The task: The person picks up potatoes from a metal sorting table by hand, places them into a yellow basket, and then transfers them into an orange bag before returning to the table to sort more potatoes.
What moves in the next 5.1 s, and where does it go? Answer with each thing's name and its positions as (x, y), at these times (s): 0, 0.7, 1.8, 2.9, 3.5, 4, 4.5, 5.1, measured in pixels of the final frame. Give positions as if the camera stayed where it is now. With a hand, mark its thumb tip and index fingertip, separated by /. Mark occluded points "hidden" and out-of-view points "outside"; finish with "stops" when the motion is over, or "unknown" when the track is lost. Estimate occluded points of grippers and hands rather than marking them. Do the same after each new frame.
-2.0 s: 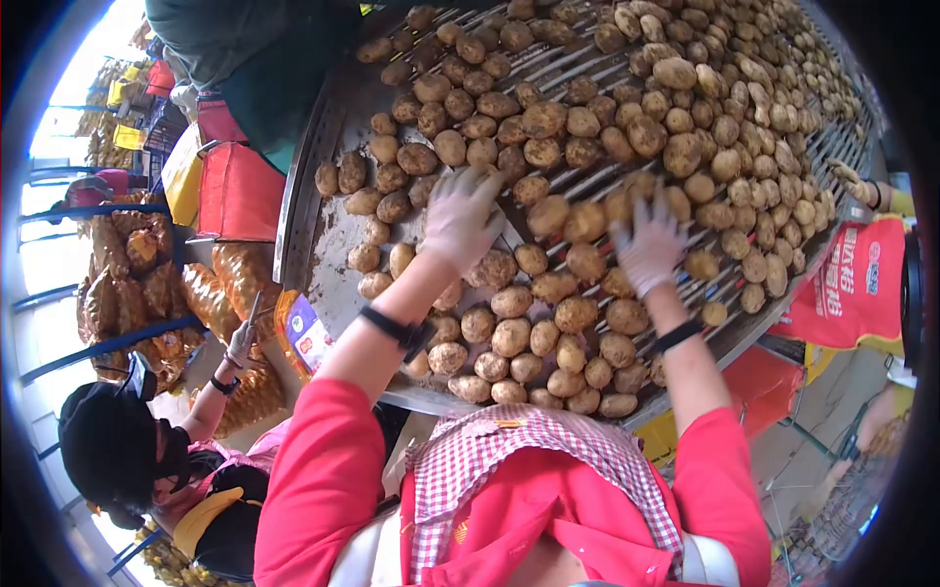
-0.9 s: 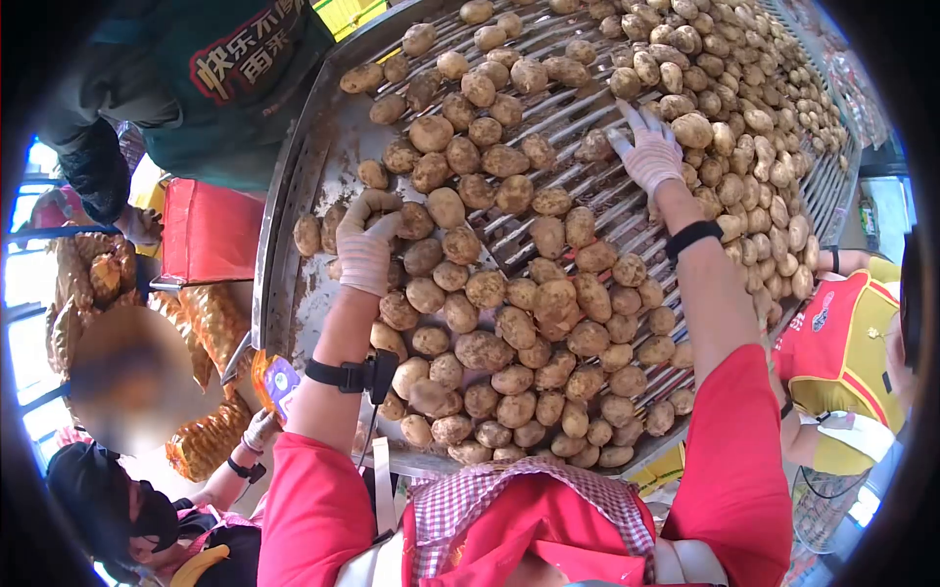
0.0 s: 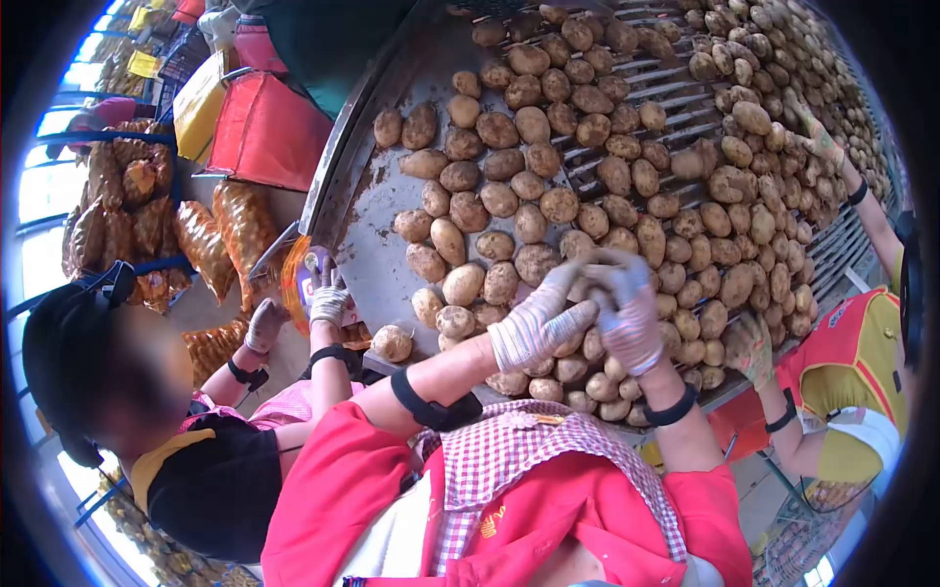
oval tan potato: hidden hidden (569, 365) (654, 451) (716, 478) hidden hidden hidden
small tan potato: hidden hidden (533, 395) (625, 462) hidden hidden hidden hidden
left hand: (593, 308)/(596, 271) (448, 216)/(462, 220) (558, 380)/(571, 341) (643, 448)/(652, 438) (623, 450)/(622, 429) (612, 402)/(624, 387) (623, 373)/(641, 355) (583, 326)/(596, 302)
right hand: (591, 294)/(591, 269) (584, 321)/(602, 288) (686, 428)/(670, 413) (649, 468)/(661, 436) (704, 481)/(722, 472) (687, 562)/(691, 564) (705, 387)/(729, 371) (663, 350)/(682, 336)

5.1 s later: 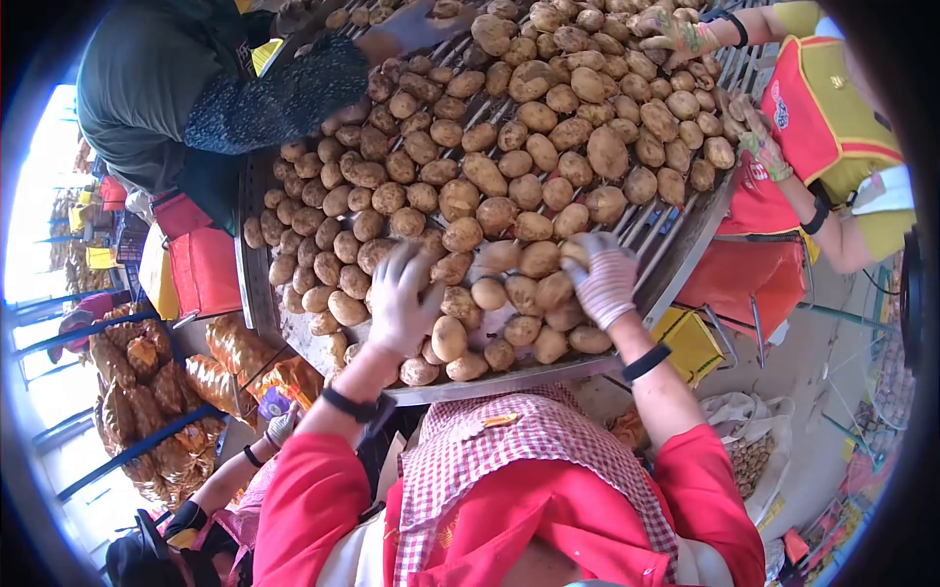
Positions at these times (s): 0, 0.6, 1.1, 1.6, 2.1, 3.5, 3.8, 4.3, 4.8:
large round potato: (608, 153) (599, 157) (537, 180) (536, 197) (533, 219) (515, 358) (538, 396) (543, 431) (528, 447)
large oblong potato: hidden hidden (482, 25) (482, 25) (482, 25) (550, 309) (574, 361) (576, 397) (566, 417)
left hand: (444, 283)/(437, 255) (487, 219)/(484, 183) (543, 208)/(518, 153) (529, 229)/(510, 173) (540, 248)/(536, 182) (520, 292)/(553, 302) (539, 322)/(578, 343) (544, 373)/(577, 358) (568, 430)/(555, 360)
right hand: (567, 260)/(578, 236) (590, 152)/(619, 134) (572, 148)/(545, 147) (536, 170)/(537, 161) (549, 128)/(564, 97) (567, 296)/(576, 255) (572, 351)/(582, 308) (590, 294)/(579, 293) (569, 361)/(568, 342)

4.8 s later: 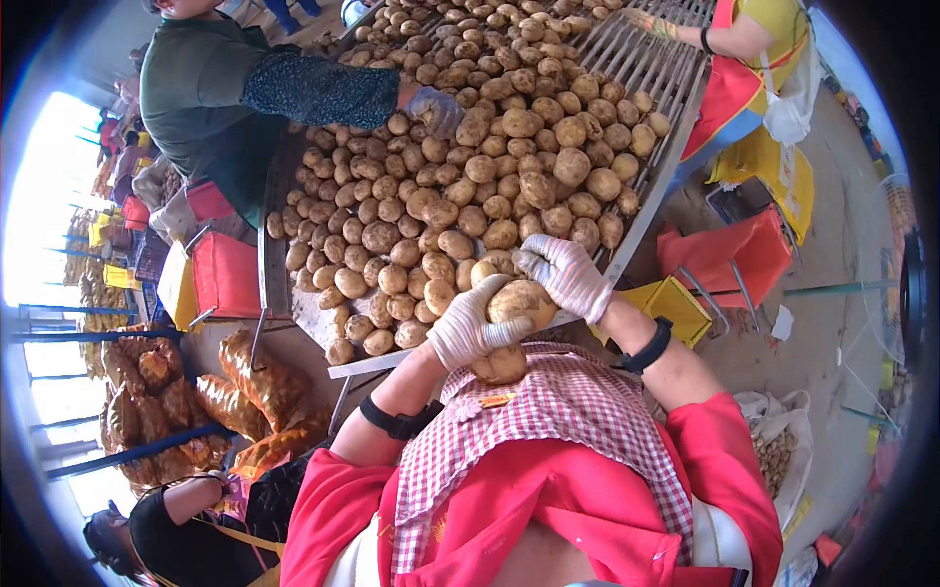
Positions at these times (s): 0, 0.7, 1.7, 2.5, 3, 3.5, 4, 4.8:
large round potato: (499, 362) (486, 326) (522, 340) (582, 289) (524, 196) (513, 202) stops
large oblong potato: (521, 304) (504, 261) (546, 274) hidden hidden hidden hidden hidden
pale oval potato: hidden hidden (484, 278) (484, 278) (484, 278) (421, 297) (447, 276) hidden
small round potato: hidden hidden hidden hidden hidden (483, 260) (518, 273) hidden
left hand: (529, 328)/(516, 279) (471, 246)/(528, 272) (516, 266)/(551, 300) (532, 284)/(559, 300) (450, 311)/(437, 275) (380, 277)/(423, 260) (404, 258)/(440, 247) (453, 219)/(443, 191)
right hand: (520, 260)/(521, 254) (534, 288)/(531, 238) (533, 286)/(545, 249) (591, 298)/(579, 254) (538, 253)/(554, 217) (488, 234)/(471, 254) (509, 241)/(503, 248) (560, 234)/(573, 204)

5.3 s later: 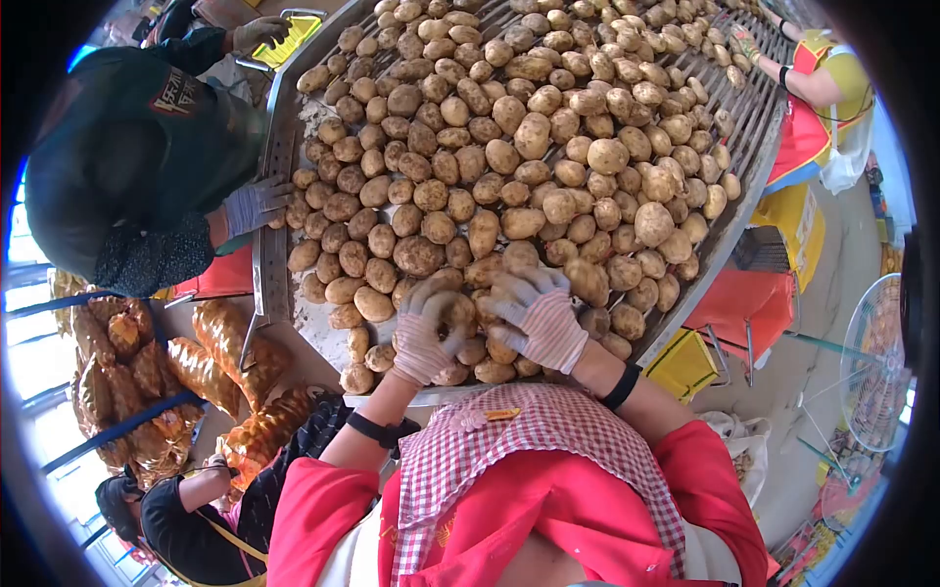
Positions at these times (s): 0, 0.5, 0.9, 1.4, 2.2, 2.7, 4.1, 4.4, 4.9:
orange plastic bag: hidden hidden hidden (699, 525) (662, 522) (647, 519) (639, 551) (700, 560) (683, 512)
bundle of orange plastic bags: hidden hidden hidden (633, 516) (633, 516) (633, 516) (634, 522) (633, 515) (610, 515)
left hand: (463, 323)/(455, 292) (520, 181)/(517, 144) (490, 240)/(484, 212) (455, 398)/(440, 372) (430, 368)/(404, 330) (423, 361)/(391, 330) (614, 501)/(608, 495) (602, 490)/(596, 481) (651, 502)/(658, 482)
right hand: (497, 333)/(485, 304) (565, 184)/(567, 156) (563, 176)/(566, 149) (655, 391)/(667, 388) (629, 485)/(636, 479) (628, 509)/(631, 512) outside (750, 577)/(756, 579) (679, 484)/(682, 475)

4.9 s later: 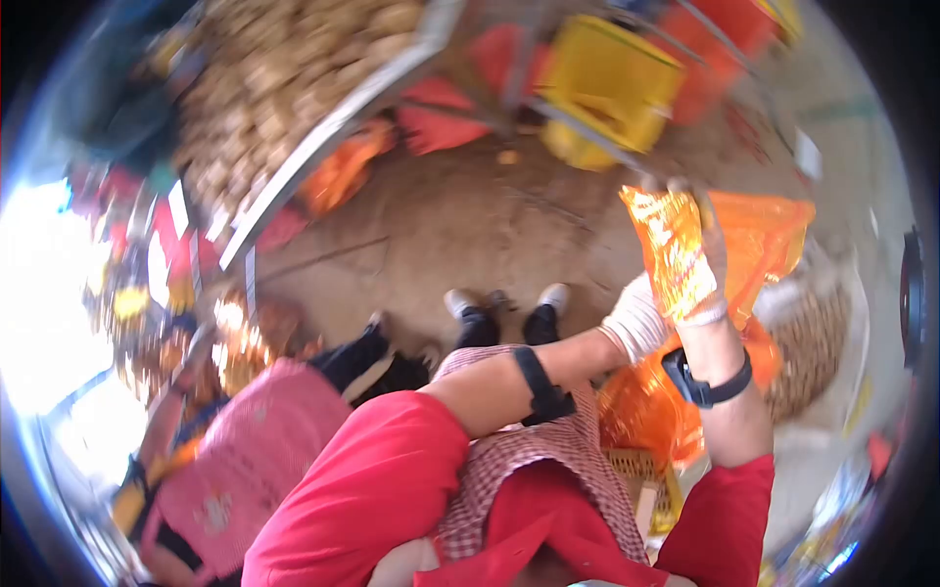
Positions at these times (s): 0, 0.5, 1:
orange plastic bag: (712, 249) (301, 349) (281, 446)
left hand: (686, 313)/(683, 269) (357, 331)/(371, 328) (364, 424)/(361, 422)
right hand: (682, 208)/(679, 188) (381, 347)/(386, 332) (289, 378)/(290, 373)

